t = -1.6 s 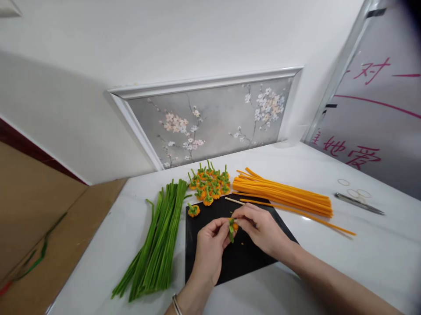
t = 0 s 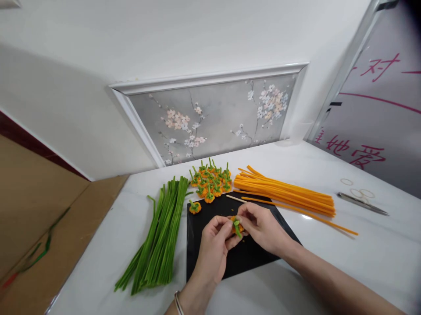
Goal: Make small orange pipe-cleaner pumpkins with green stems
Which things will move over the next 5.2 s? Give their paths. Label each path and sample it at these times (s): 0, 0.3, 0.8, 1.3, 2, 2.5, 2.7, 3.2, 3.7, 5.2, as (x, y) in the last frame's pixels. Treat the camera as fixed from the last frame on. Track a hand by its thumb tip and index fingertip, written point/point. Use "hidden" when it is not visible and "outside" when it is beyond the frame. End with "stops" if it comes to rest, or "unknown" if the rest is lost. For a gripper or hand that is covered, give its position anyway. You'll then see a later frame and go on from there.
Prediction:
orange pipe-cleaner pumpkin with green stem: (237, 226) (230, 220) (232, 217) (234, 219) (236, 221) (238, 225) (238, 228) (237, 228) (240, 234) (236, 239)
left hand: (236, 220)/(232, 225) (228, 217)/(226, 221) (227, 215)/(229, 216) (232, 220)/(233, 218) (234, 222)/(236, 224) (235, 224)/(239, 225) (239, 224)/(238, 225) (239, 222)/(235, 222) (242, 227)/(239, 227) (240, 228)/(238, 230)
right hand: (238, 216)/(239, 220) (234, 219)/(240, 230) (241, 225)/(238, 230) (240, 227)/(240, 237) (240, 223)/(242, 229) (238, 217)/(241, 221) (237, 218)/(241, 222) (243, 224)/(240, 225) (245, 223)/(246, 229) (242, 230)/(236, 241)

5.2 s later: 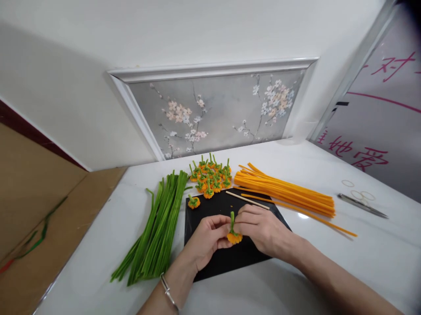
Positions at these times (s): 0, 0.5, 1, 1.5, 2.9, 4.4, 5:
orange pipe-cleaner pumpkin with green stem: (234, 235) (231, 223) (237, 224) (235, 225) (231, 214) stops
left hand: (238, 225)/(236, 226) (230, 217)/(229, 218) (232, 220)/(237, 221) (232, 218)/(233, 218) (232, 215)/(228, 213) (235, 217)/(232, 214) (227, 212)/(227, 217)
right hand: (241, 227)/(233, 237) (240, 216)/(241, 224) (243, 220)/(238, 226) (242, 215)/(238, 220) (241, 221)/(238, 227) (241, 218)/(239, 225) (243, 213)/(239, 212)

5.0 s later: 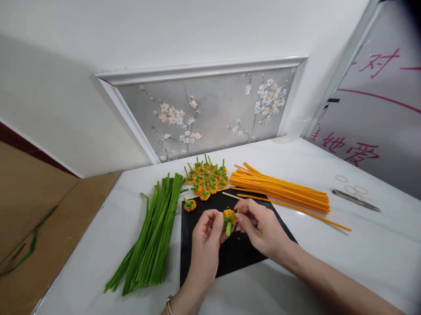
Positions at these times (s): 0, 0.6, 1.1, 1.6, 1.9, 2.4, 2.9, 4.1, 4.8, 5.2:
orange pipe-cleaner pumpkin with green stem: (229, 218) (231, 220) (228, 219) (230, 221) (232, 222) (230, 217) (237, 224) (233, 222) (232, 221) (229, 218)
left hand: (223, 215)/(224, 220) (230, 219)/(228, 219) (223, 220)/(228, 212) (232, 224)/(232, 211) (232, 227)/(237, 216) (231, 227)/(234, 212) (238, 233)/(244, 218) (229, 224)/(236, 217) (236, 231)/(234, 212) (233, 224)/(230, 209)
right hand: (239, 215)/(235, 215) (235, 220)/(230, 220) (235, 224)/(236, 225) (240, 223)/(235, 225) (238, 226)/(240, 229) (230, 222)/(237, 227) (245, 229)/(245, 232) (241, 226)/(240, 232) (241, 217)/(239, 221) (240, 220)/(234, 224)

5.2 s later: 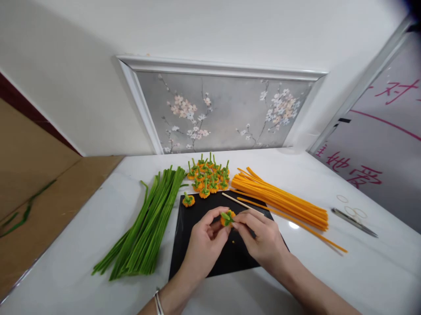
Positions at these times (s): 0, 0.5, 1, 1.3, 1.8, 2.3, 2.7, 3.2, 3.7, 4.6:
orange pipe-cleaner pumpkin with green stem: (228, 218) (227, 218) (226, 220) (227, 217) (227, 215) (230, 217) (230, 216) (230, 217) (235, 214) (221, 210)
left hand: (231, 225)/(230, 209) (230, 224)/(229, 210) (223, 229)/(233, 213) (223, 228)/(231, 211) (221, 221)/(229, 222) (227, 224)/(231, 226) (229, 226)/(229, 220) (227, 220)/(229, 211) (232, 229)/(223, 202) (220, 218)/(223, 217)
right hand: (239, 222)/(232, 225) (238, 220)/(234, 218) (237, 230)/(224, 229) (243, 227)/(229, 229) (241, 226)/(232, 221) (240, 218)/(235, 225) (237, 218)/(236, 224) (236, 218)/(237, 219) (232, 222)/(232, 229) (233, 216)/(230, 219)

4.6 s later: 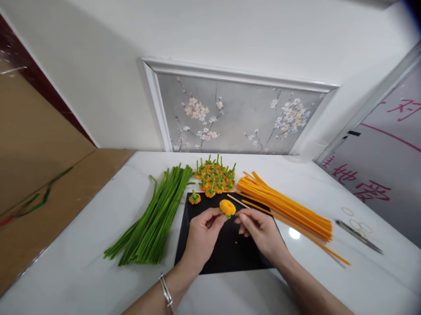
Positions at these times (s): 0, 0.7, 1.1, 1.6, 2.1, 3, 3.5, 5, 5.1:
orange pipe-cleaner pumpkin with green stem: (228, 208) (233, 218) (228, 215) (235, 219) (240, 219) (241, 218) (243, 218) (234, 219) (234, 219)
left hand: (226, 215)/(229, 216) (229, 222)/(233, 223) (234, 221)/(235, 220) (236, 225)/(240, 220) (236, 223)/(240, 217) (235, 225)/(236, 211) (239, 225)/(239, 208) (234, 227)/(232, 208) (234, 227)/(230, 205)
right hand: (239, 215)/(235, 219) (245, 227)/(244, 221) (245, 224)/(243, 215) (244, 225)/(239, 221) (244, 224)/(241, 222) (249, 216)/(245, 212) (246, 214)/(243, 218) (236, 223)/(231, 229) (233, 225)/(229, 234)

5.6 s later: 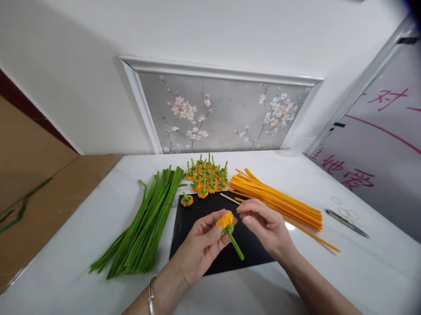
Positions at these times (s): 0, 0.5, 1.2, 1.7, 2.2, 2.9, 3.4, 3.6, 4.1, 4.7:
orange pipe-cleaner pumpkin with green stem: (226, 222) (232, 230) (229, 224) (225, 220) (229, 197) (192, 202) (190, 199) (190, 201) (192, 199) (191, 197)
orange pipe-cleaner pumpkin with green stem: (187, 200) (187, 200) (187, 200) (187, 200) (187, 200) (183, 202) (184, 192) stops
left hand: (224, 226)/(227, 214) (234, 236)/(236, 218) (234, 234)/(232, 213) (229, 231)/(221, 202) (227, 228)/(218, 202) (189, 207)/(183, 200) (186, 203)/(181, 191) (187, 203)/(183, 193) (192, 209)/(194, 198) (191, 210)/(202, 197)
right hand: (244, 217)/(237, 212) (237, 230)/(231, 227) (238, 231)/(233, 217) (228, 230)/(226, 238) (235, 202)/(233, 198) (196, 195)/(195, 199) (194, 194)/(193, 198) (188, 195)/(188, 198) (196, 191)/(194, 190) (188, 195)/(187, 196)

